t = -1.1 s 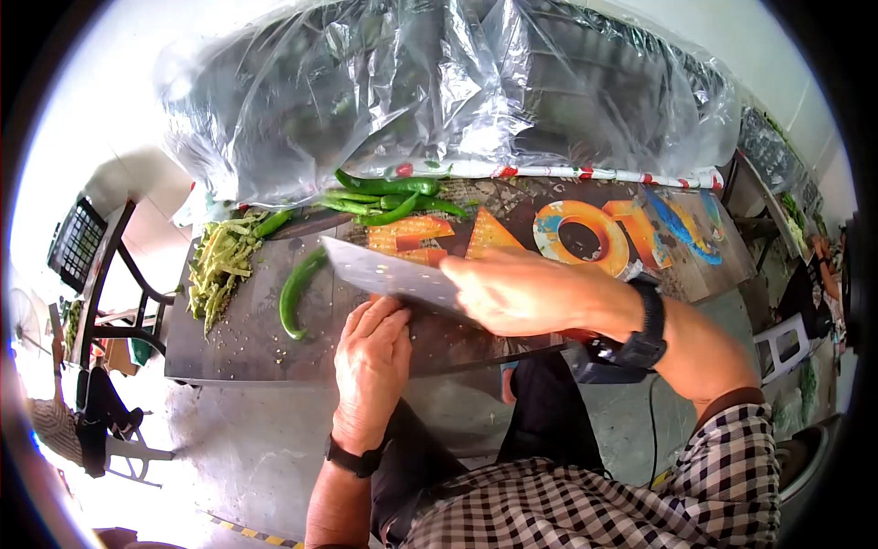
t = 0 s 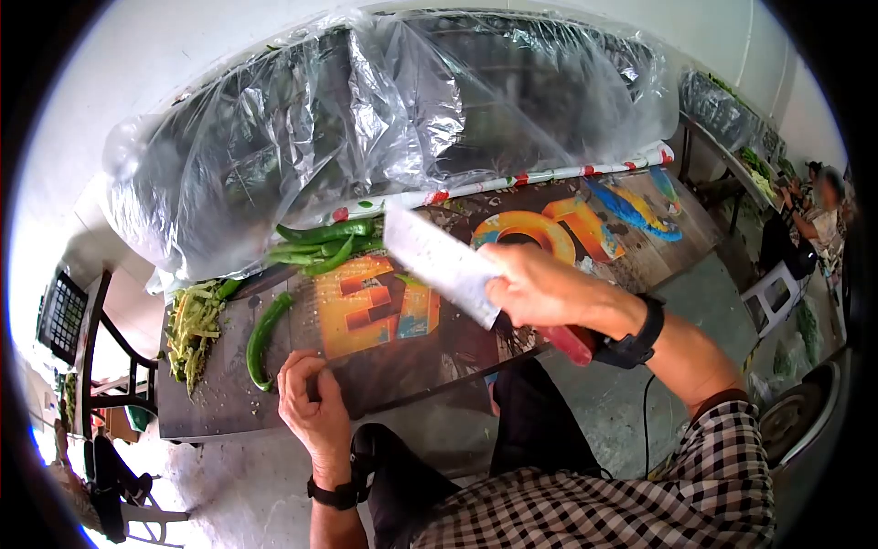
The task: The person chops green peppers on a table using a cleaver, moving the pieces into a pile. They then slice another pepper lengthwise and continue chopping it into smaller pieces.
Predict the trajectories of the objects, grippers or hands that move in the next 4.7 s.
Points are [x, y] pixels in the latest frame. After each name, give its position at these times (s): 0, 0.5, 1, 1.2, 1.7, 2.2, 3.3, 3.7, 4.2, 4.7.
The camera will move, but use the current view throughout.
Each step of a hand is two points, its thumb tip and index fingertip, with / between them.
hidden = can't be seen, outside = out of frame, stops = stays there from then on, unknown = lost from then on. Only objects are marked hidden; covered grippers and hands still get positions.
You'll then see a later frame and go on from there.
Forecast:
cleaver with red handle: [460, 274] [456, 310] [505, 239] [517, 259] [464, 289] [537, 244] [483, 307] [482, 303] [481, 316] [480, 313]
curved green pepper half: [261, 339] [261, 339] [261, 339] [261, 339] [261, 339] [261, 339] [261, 339] [276, 342] [308, 342] [327, 347]
left hand: [321, 373]/[318, 365] [329, 372]/[328, 364] [332, 371]/[331, 361] [348, 368]/[348, 359] [404, 285]/[448, 268] [417, 259]/[421, 241] [272, 368]/[259, 347] [271, 368]/[269, 344] [307, 381]/[321, 342] [328, 382]/[338, 356]
right hand: [495, 284]/[492, 282] [504, 318]/[499, 322] [548, 244]/[530, 248] [550, 266]/[525, 292] [507, 283]/[486, 305] [564, 252]/[546, 252] [528, 318]/[525, 322] [531, 318]/[523, 319] [527, 329]/[522, 332] [529, 326]/[521, 330]

